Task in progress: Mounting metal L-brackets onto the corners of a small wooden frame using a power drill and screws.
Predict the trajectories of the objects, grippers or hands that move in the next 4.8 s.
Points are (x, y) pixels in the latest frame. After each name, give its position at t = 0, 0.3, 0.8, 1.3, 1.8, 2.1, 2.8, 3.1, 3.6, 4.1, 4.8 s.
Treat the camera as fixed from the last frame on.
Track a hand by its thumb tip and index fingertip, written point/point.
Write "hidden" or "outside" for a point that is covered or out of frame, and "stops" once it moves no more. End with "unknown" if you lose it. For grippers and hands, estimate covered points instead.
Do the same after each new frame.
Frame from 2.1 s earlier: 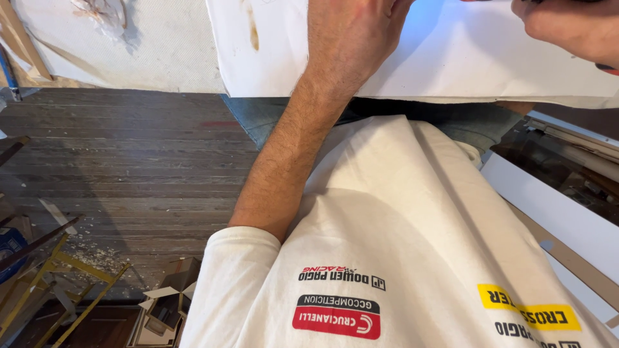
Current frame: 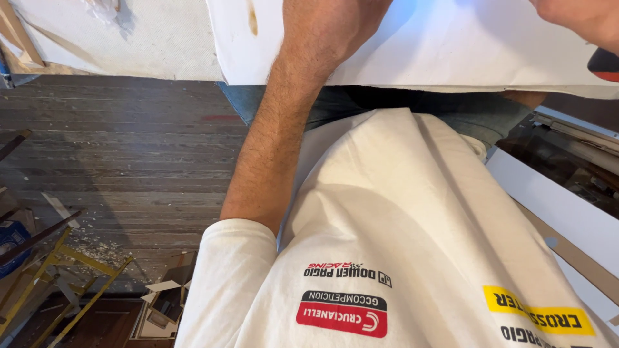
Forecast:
orange and black cordless drill: hidden hidden hidden outside outside outside (571, 66) (570, 69) (559, 84) (564, 62) (588, 52)
small screw: hidden hidden hidden hidden hidden hidden hidden outside (504, 17) outside outside
left hand: (332, 64)/(319, 58) (365, 32)/(350, 22) unknown

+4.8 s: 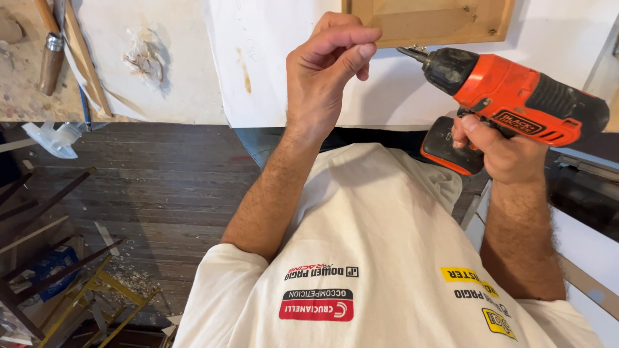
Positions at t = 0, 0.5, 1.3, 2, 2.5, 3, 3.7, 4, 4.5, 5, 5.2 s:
orange and black cordless drill: (509, 99) (496, 105) (456, 152) (464, 62) (426, 63) (428, 64) (428, 54) (434, 51) (432, 50) stops
small screw: (376, 43) (366, 54) (360, 105) (363, 25) (341, 21) stops
left hand: (372, 47)/(375, 32) (353, 55)/(359, 50) (356, 102)/(364, 103) (345, 60)/(335, 32) (327, 55)/(331, 23) (333, 57)/(330, 22) (338, 57)/(333, 23) (335, 56)/(331, 26) (336, 53)/(333, 27) (334, 51)/(332, 29) (333, 48)/(332, 32)
right hand: (471, 117)/(470, 121) (458, 124)/(456, 124) (444, 167)/(439, 128) (435, 84)/(461, 85) (401, 78)/(420, 64) (403, 80)/(427, 76) (402, 73)/(427, 51) (410, 71)/(435, 63) (407, 69)/(435, 59) (408, 66)/(431, 59) (408, 65)/(434, 67)

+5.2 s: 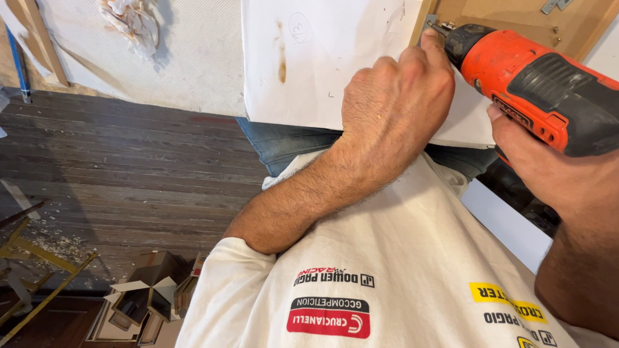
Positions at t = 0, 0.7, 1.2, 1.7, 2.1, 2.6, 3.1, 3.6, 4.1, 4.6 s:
orange and black cordless drill: (537, 88) (536, 87) (538, 57) (539, 52) (534, 55) (529, 57) (546, 69) (559, 132) (576, 134) (568, 133)
small screw: hidden hidden hidden hidden hidden hidden hidden (481, 98) (496, 79) (490, 77)
left hand: (419, 60)/(421, 39) (418, 59)/(422, 47) (415, 67)/(421, 29) (403, 80)/(427, 30) (406, 80)/(427, 32) (403, 81)/(426, 32) (412, 78)/(431, 32) (480, 109)/(489, 83) (486, 81)/(498, 71) (481, 77)/(485, 67)
right hand: (502, 99)/(536, 111) (504, 96)/(541, 116) (509, 84)/(516, 87) (521, 78)/(554, 108) (522, 73)/(547, 99) (525, 67)/(551, 91) (516, 89)/(528, 99) (520, 152)/(507, 129) (535, 153)/(527, 129) (530, 153)/(523, 129)

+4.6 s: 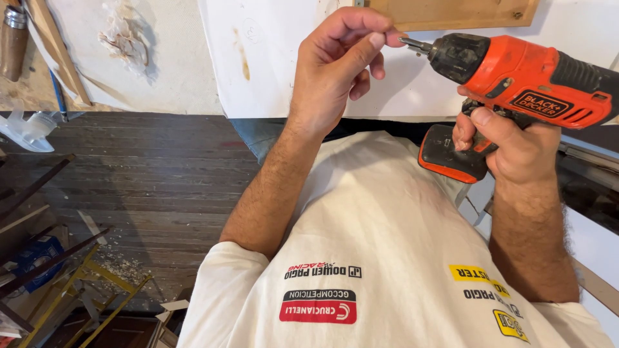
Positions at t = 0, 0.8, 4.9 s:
left hand: (381, 36)/(381, 27) (382, 45)/(375, 27) (308, 101)/(294, 110)

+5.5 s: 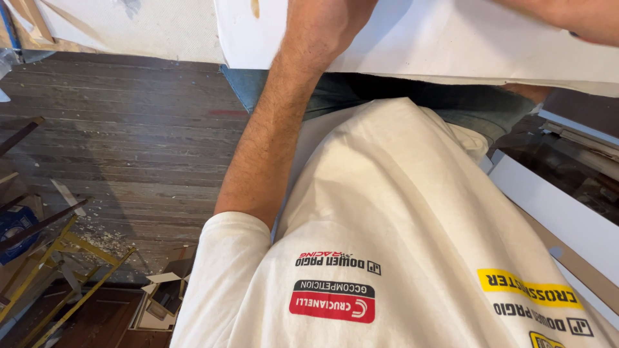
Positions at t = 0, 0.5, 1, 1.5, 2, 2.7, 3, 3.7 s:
orange and black cordless drill: hidden (552, 34) (536, 41) (520, 78) (523, 67) (518, 61) (519, 61) (513, 68)
small screw: hidden hidden outside (402, 18) (373, 11) (389, 14) (391, 12) (387, 20)

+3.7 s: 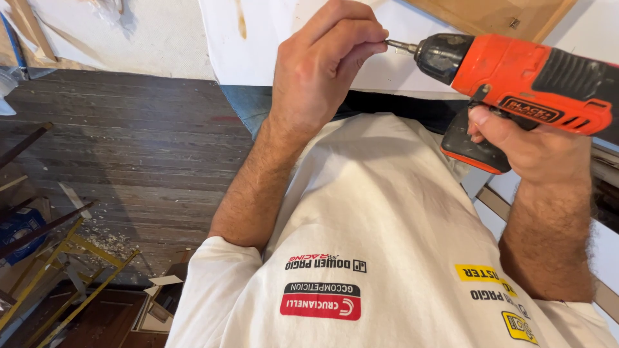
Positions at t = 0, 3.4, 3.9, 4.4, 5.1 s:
orange and black cordless drill: (511, 83) hidden hidden (606, 46) outside
small wooden frame: (495, 15) (495, 15) (495, 15) (509, 19) outside

